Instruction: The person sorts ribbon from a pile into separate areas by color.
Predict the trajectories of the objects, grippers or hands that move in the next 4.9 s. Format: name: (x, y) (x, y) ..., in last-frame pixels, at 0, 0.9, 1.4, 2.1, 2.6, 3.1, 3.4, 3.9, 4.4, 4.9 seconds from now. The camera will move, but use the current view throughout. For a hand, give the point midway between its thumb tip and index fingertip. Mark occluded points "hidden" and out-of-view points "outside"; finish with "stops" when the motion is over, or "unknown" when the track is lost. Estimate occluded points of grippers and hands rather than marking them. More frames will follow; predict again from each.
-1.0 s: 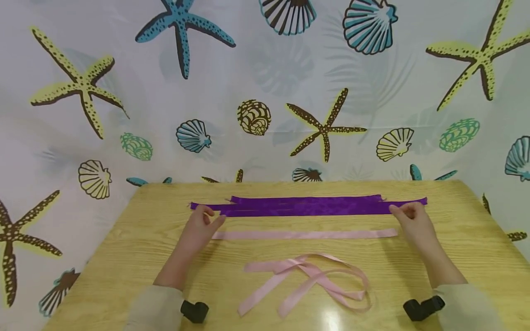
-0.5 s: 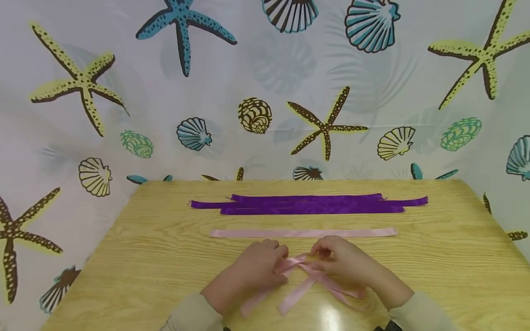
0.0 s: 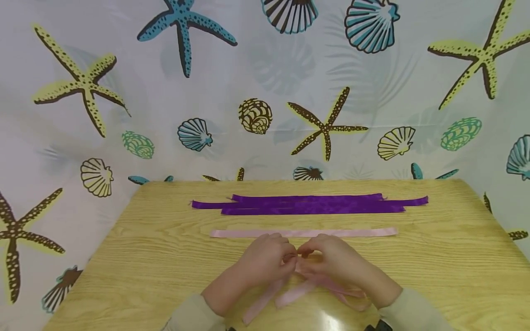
pink satin ribbon: (352, 292) (320, 261) (313, 247) (307, 239) (310, 247) (311, 246) (311, 244) (309, 245) (314, 249) (314, 249)
left hand: (279, 250) (228, 218) (191, 205) (195, 230) (202, 237) (202, 233) (202, 232) (201, 233) (206, 224) (242, 254)
right hand: (283, 250) (321, 261) (340, 251) (384, 230) (378, 236) (378, 236) (378, 236) (379, 234) (390, 207) (319, 240)

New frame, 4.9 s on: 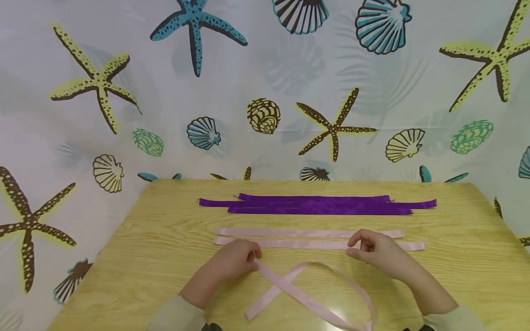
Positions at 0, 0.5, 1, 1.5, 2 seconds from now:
pink satin ribbon: (373, 311) (373, 311) (345, 290) (348, 233) (365, 237)
left hand: (247, 252) (245, 255) (233, 246) (219, 243) (207, 243)
right hand: (326, 241) (315, 260) (353, 239) (403, 208) (434, 215)

